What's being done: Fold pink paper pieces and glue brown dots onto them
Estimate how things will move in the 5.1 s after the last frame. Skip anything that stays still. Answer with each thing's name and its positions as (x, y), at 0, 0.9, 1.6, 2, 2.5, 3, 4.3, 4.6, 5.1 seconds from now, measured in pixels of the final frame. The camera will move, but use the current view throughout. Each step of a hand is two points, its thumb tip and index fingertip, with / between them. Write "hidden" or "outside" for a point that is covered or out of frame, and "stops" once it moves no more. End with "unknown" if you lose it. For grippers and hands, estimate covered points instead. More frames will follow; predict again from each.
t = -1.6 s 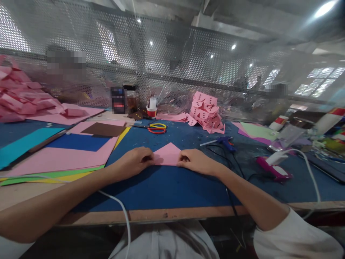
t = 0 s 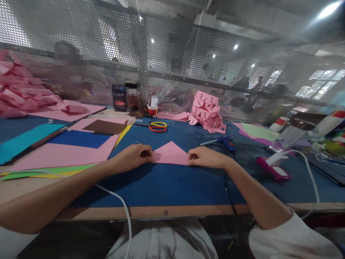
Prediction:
left hand: (153, 158)/(151, 159) (151, 158)/(149, 158) (151, 159)/(147, 159) (150, 159)/(145, 158) (148, 160)/(144, 160) (148, 160)/(148, 162) (160, 159)/(156, 161) (161, 159)/(158, 160) (161, 160)/(167, 163)
right hand: (188, 165)/(188, 164) (194, 166)/(196, 165) (197, 166)/(199, 165) (199, 167)/(203, 165) (199, 167)/(206, 164) (200, 166)/(199, 165) (179, 163)/(180, 163) (179, 163)/(179, 162) (179, 162)/(177, 162)

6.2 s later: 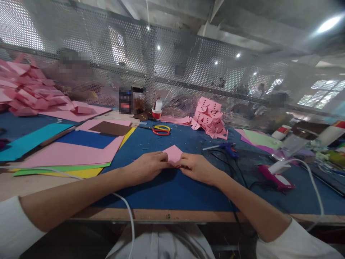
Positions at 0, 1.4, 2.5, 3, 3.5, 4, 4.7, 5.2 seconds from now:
left hand: (164, 166)/(174, 168) (173, 163)/(171, 165) (167, 163)/(169, 164) (160, 163)/(163, 165) (150, 162)/(153, 163) (146, 161)/(148, 163) (139, 161)/(141, 162) (139, 159)/(142, 160)
right hand: (182, 168)/(174, 167) (181, 166)/(179, 166) (191, 167)/(185, 167) (196, 167)/(190, 168) (201, 168)/(195, 169) (206, 169)/(199, 169) (210, 170)/(202, 169) (205, 164)/(200, 163)

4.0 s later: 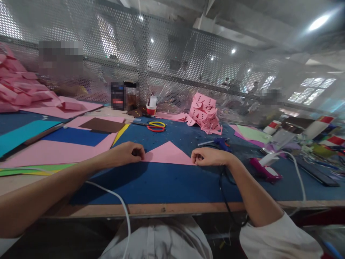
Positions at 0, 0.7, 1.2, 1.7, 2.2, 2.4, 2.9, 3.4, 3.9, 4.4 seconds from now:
left hand: (140, 158)/(142, 160) (133, 158)/(135, 159) (134, 156)/(137, 156) (152, 161)/(150, 160) (148, 162)/(149, 165) (149, 162)/(149, 164) (152, 160)/(151, 160) stops
right hand: (200, 164)/(193, 164) (204, 165)/(197, 164) (200, 159)/(195, 158) (179, 163)/(179, 163) (181, 165)/(179, 165) (181, 165)/(180, 166) (180, 163)/(181, 163) (181, 164)/(182, 163) (187, 165)/(186, 164) (191, 165)/(188, 164)

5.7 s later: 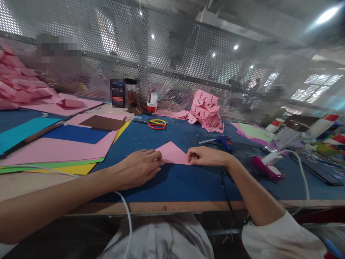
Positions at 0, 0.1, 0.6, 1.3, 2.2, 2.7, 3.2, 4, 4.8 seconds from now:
left hand: (160, 168)/(164, 166) (161, 168)/(165, 166) (167, 171)/(173, 166) (171, 173)/(176, 165) (169, 172)/(178, 164) (167, 171)/(177, 163) (167, 172)/(173, 165) (162, 170)/(167, 167) (145, 171)/(153, 166)
right hand: (193, 163)/(189, 163) (193, 163)/(189, 163) (195, 163)/(189, 163) (183, 161)/(178, 161) (200, 164)/(194, 161) (203, 165)/(195, 161) (182, 164)/(177, 166) (187, 163)/(180, 165) (185, 164)/(181, 165)

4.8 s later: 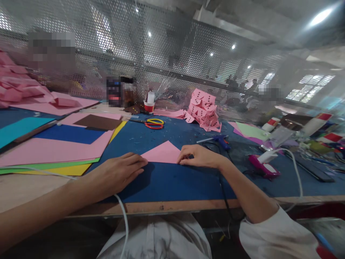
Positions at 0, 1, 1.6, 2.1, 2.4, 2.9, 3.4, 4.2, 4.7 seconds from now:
left hand: (141, 172)/(150, 166) (150, 159)/(153, 159) (155, 160)/(154, 162) (155, 156)/(154, 157) (154, 155)/(153, 156) (150, 156)/(155, 160) (152, 157)/(155, 160) (151, 158)/(152, 160) (151, 159)/(151, 161)

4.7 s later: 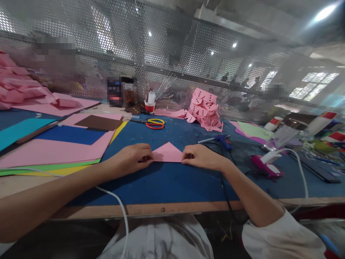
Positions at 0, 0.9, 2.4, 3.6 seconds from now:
left hand: (152, 159)/(152, 162) (152, 155)/(152, 156) (159, 166)/(162, 163) (166, 155)/(166, 156)
right hand: (185, 161)/(183, 163) (184, 159)/(185, 159) (178, 160)/(168, 159) (172, 159)/(171, 158)

